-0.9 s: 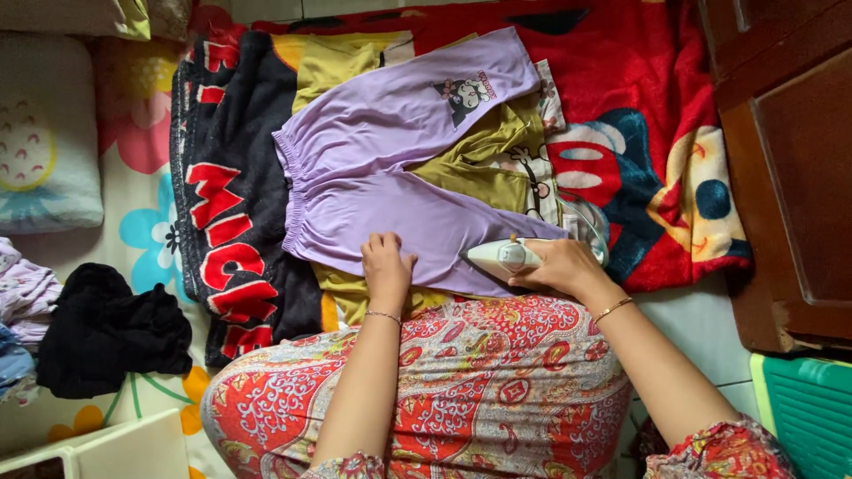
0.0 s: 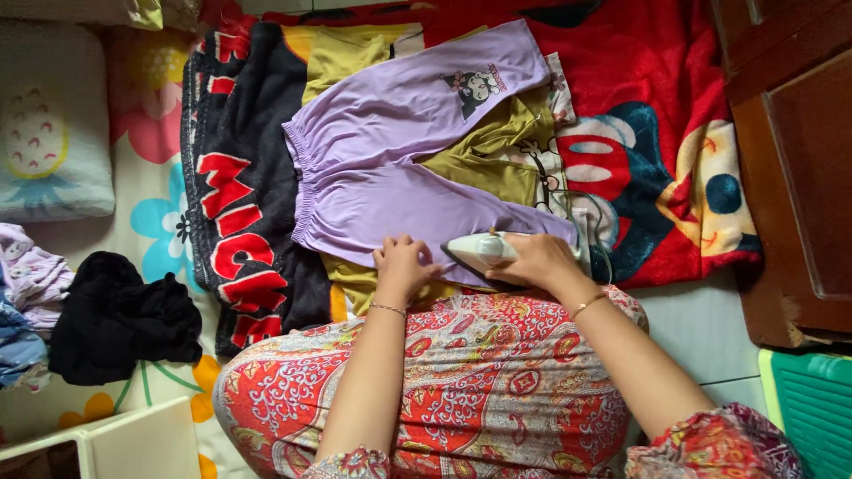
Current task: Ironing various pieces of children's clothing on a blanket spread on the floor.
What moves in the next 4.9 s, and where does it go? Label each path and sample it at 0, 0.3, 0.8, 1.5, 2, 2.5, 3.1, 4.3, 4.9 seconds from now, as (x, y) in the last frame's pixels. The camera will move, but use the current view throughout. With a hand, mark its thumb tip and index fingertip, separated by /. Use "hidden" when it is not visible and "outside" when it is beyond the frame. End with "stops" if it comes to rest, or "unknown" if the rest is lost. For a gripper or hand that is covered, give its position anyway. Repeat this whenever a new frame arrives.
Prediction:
white clothes iron: (489, 254) (513, 241) (509, 246) (501, 259) (499, 248) (498, 251) (493, 264) (506, 224) (495, 234)
left hand: (437, 266)/(426, 259) (434, 268)/(426, 264) (436, 259)/(417, 243) (434, 256)/(423, 246) (426, 252)/(418, 246) (428, 254)/(423, 251) (422, 254)/(406, 224) (447, 277)/(414, 219) (446, 266)/(401, 214)
right hand: (489, 278)/(496, 240) (506, 261)/(522, 230) (506, 266)/(520, 238) (504, 283)/(505, 246) (499, 272)/(507, 242) (497, 277)/(500, 239) (490, 295)/(492, 262) (488, 230)/(511, 216) (487, 254)/(501, 228)

